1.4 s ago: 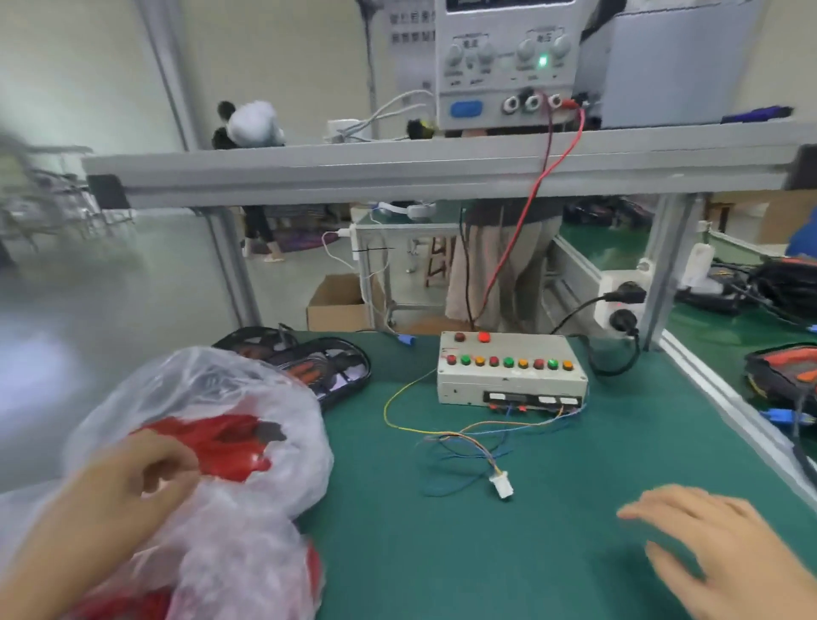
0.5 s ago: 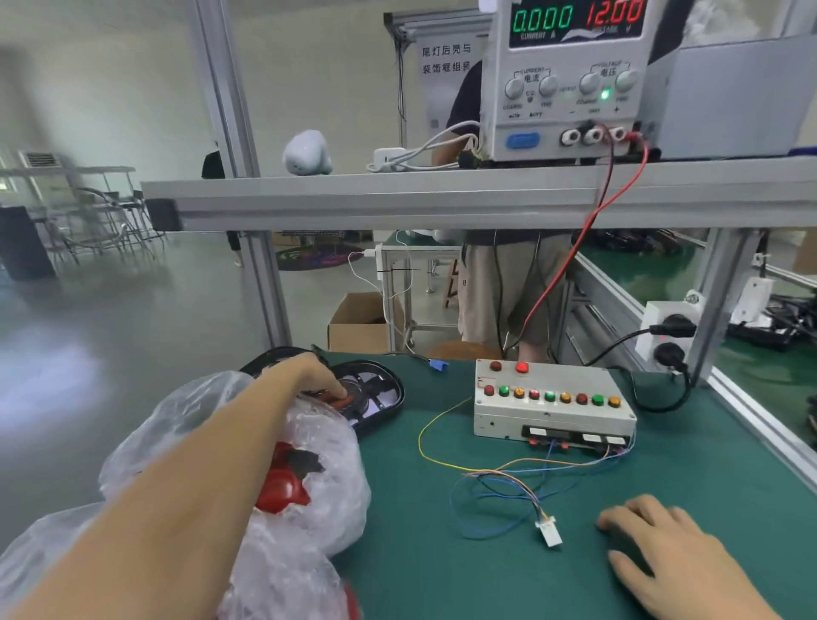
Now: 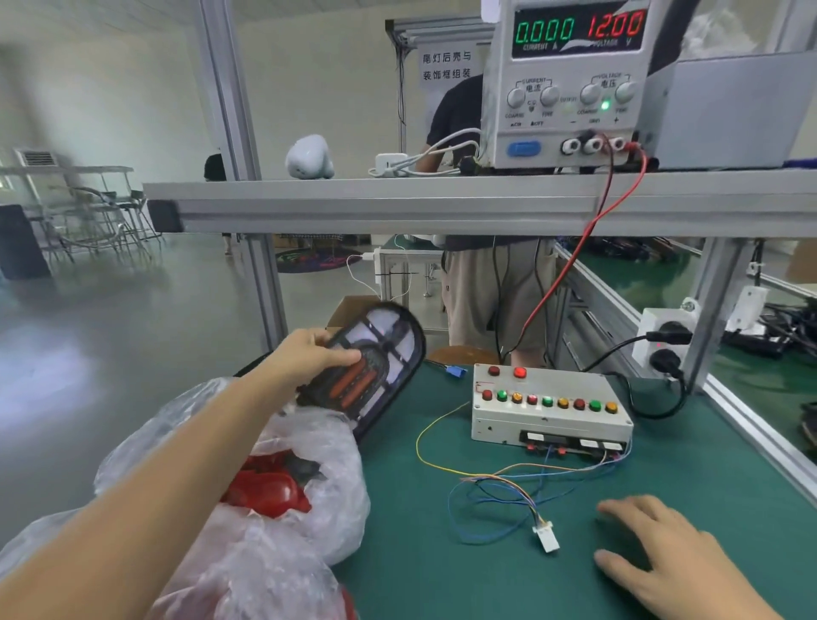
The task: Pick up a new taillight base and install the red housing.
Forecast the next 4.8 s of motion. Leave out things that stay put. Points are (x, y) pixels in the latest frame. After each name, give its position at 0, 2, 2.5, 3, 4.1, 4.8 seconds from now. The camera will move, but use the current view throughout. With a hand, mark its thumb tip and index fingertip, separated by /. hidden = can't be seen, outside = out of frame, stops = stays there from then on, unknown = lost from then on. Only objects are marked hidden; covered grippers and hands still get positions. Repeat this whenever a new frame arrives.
black taillight base with cable: (361, 371) (673, 545) (669, 546) (684, 548) (684, 550) (679, 562)
curved red housing piece: (266, 492) (266, 492) (351, 464) (447, 433) (750, 528) (715, 513)
right hand: (583, 541)/(581, 484) (693, 507)/(677, 531) (692, 502)/(696, 542) (706, 502)/(745, 550) (780, 597)/(769, 573) (751, 598)/(719, 530)

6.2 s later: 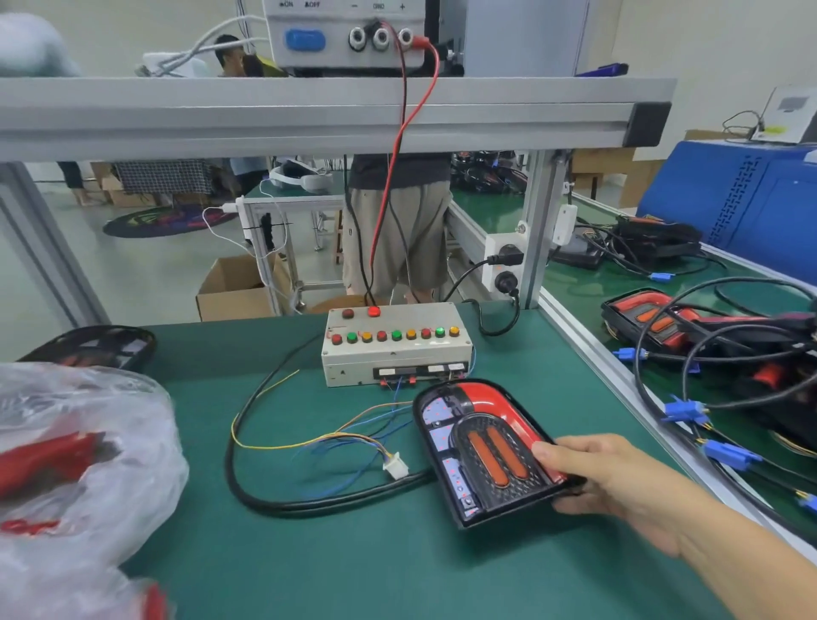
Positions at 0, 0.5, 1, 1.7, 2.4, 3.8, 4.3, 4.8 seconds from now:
black taillight base with cable: hidden hidden hidden (507, 460) (495, 433) (508, 422) (512, 430) (524, 430)
curved red housing piece: hidden hidden hidden (540, 448) (523, 410) (540, 388) (545, 396) (557, 397)
curved red housing piece: hidden hidden hidden (429, 402) (457, 420) (463, 422) (464, 429) (471, 429)

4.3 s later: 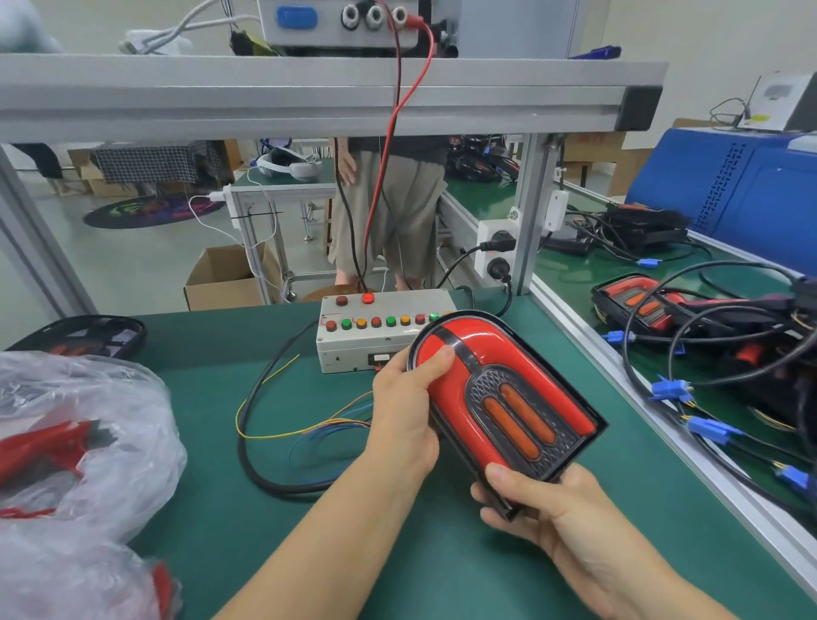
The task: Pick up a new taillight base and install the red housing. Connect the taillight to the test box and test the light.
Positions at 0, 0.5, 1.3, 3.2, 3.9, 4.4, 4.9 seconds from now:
black taillight base with cable: (507, 409) (518, 409) (506, 399) (574, 424) (572, 415) (571, 411) (569, 402)
curved red housing piece: (539, 376) (550, 376) (531, 364) (621, 396) (610, 396) (605, 396) (598, 392)
curved red housing piece: (460, 409) (467, 409) (464, 401) (506, 401) (519, 402) (525, 403) (529, 388)
left hand: (455, 353)/(453, 343) (450, 339)/(461, 346) (463, 353)/(457, 332) (538, 315)/(548, 318) (368, 383)/(391, 359) (284, 370)/(290, 354) (303, 362)/(293, 377)
right hand: (483, 498)/(473, 456) (490, 500)/(481, 456) (549, 400)/(560, 373) unknown

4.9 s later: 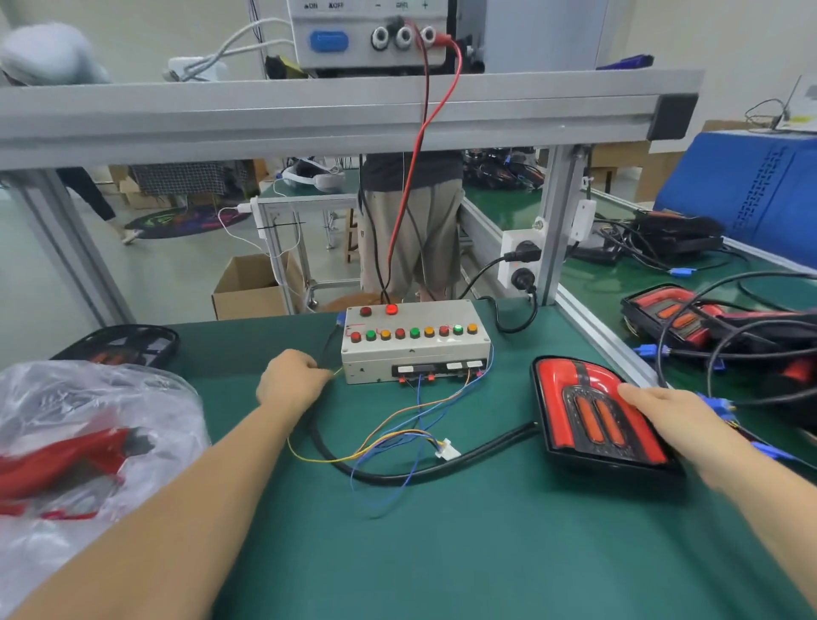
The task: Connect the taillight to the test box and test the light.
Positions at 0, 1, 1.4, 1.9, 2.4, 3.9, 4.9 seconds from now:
black taillight base with cable: (600, 419) (562, 438) (562, 438) (562, 438) (562, 438) (597, 409) (599, 404)
curved red housing piece: (631, 409) hidden hidden (619, 396) (619, 396) (626, 399) (635, 385)
curved red housing piece: (557, 403) (557, 415) (558, 425) hidden hidden (562, 400) (557, 393)
white test connector with colored wires: (447, 450) (447, 450) (463, 454) (412, 301) (436, 346) (405, 364) (339, 336)
left hand: (328, 372)/(318, 387) (442, 405)/(437, 406) (447, 460)/(443, 460) (395, 315)/(413, 298) (420, 347)/(436, 343) (365, 401)/(403, 404) (372, 536)/(376, 528)
right hand: (612, 387)/(610, 412) (552, 250)/(511, 239) (578, 277)/(534, 252) (493, 333)/(488, 330) (466, 354)/(463, 348) (593, 436)/(624, 385) (620, 411)/(593, 408)

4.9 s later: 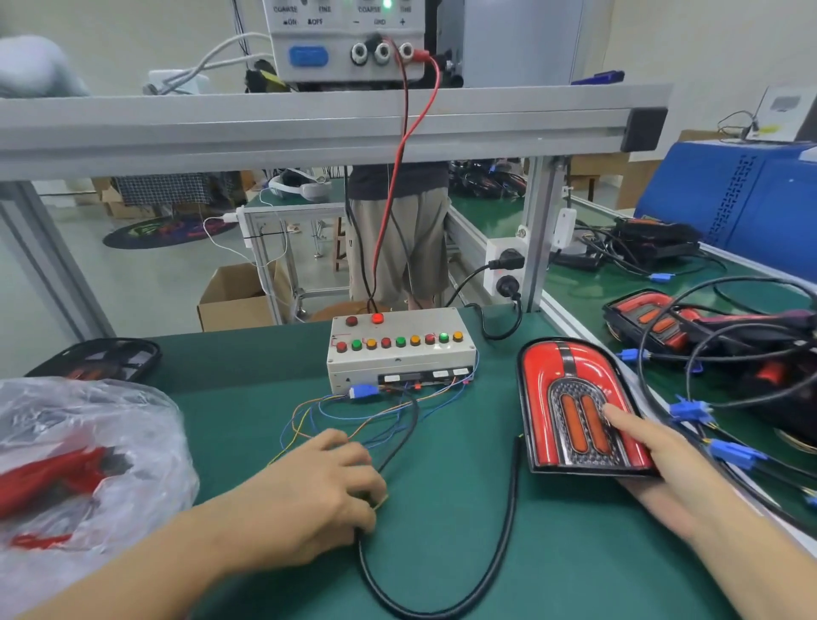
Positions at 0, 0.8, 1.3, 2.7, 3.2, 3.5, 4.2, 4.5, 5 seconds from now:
black taillight base with cable: (581, 409) (559, 436) (552, 418) stops
curved red housing piece: (615, 390) (587, 406) (586, 403) stops
curved red housing piece: (541, 399) (519, 432) (515, 406) stops
left hand: (357, 549)/(362, 540) (360, 445)/(381, 438) (279, 414)/(285, 419) (318, 373)/(344, 335) (334, 368)/(342, 335) (439, 391)/(441, 325) (456, 391)/(442, 329) (442, 385)/(443, 333) (441, 386)/(445, 333)
right hand: (602, 415)/(577, 413) (580, 436)/(557, 433) (568, 406)/(554, 413) (603, 402)/(560, 405) (605, 403)/(561, 405) (604, 404)/(562, 409) (602, 404)/(556, 408) (597, 400)/(561, 408) (600, 401)/(564, 408)

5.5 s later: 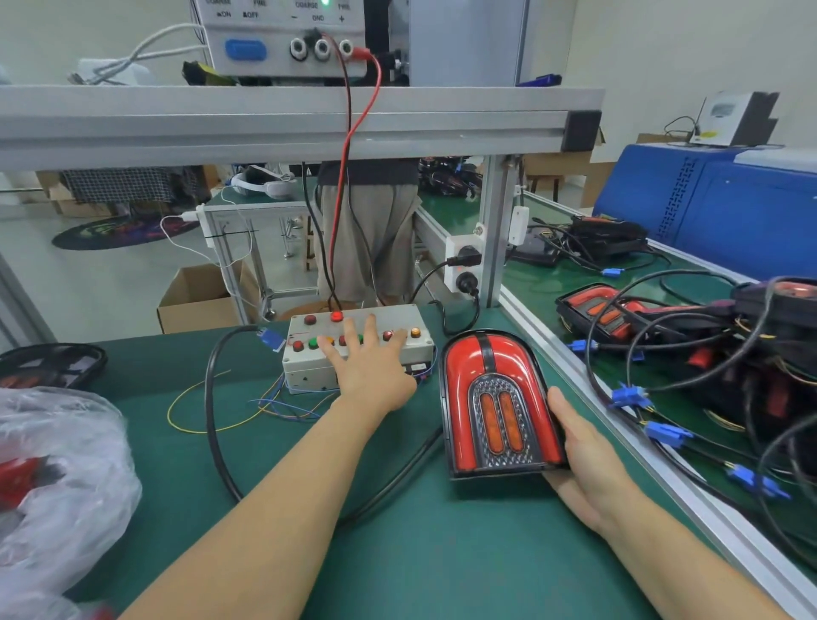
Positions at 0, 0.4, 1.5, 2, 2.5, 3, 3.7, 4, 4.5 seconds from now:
black taillight base with cable: (498, 405) (499, 405) (513, 404) (528, 422) (515, 423) (492, 413) stops
curved red housing piece: (532, 389) (534, 387) (545, 389) (559, 411) (549, 409) (544, 405) (537, 399) stops
curved red housing piece: (460, 394) (460, 394) (476, 393) (487, 404) (470, 405) (449, 395) (449, 395) (449, 395) hidden
white test connector with colored wires: (285, 346) (285, 346) (285, 346) (285, 346) (285, 346) (286, 353) (351, 341) (380, 325) (426, 301)
left hand: (395, 375)/(401, 324) (391, 373)/(402, 324) (421, 447)/(443, 420) (421, 454)/(450, 417) (403, 405)/(424, 368) (268, 364)/(272, 340) (353, 354)/(369, 315) (362, 349)/(366, 341) (388, 468)/(395, 396)
right hand: (545, 390)/(510, 399) (545, 390)/(512, 398) (553, 391)/(518, 402) (567, 409)/(545, 414) (558, 408)/(536, 411) (487, 366)/(482, 344) (384, 349)/(376, 358) (367, 346)/(367, 355) (442, 316)/(438, 320)

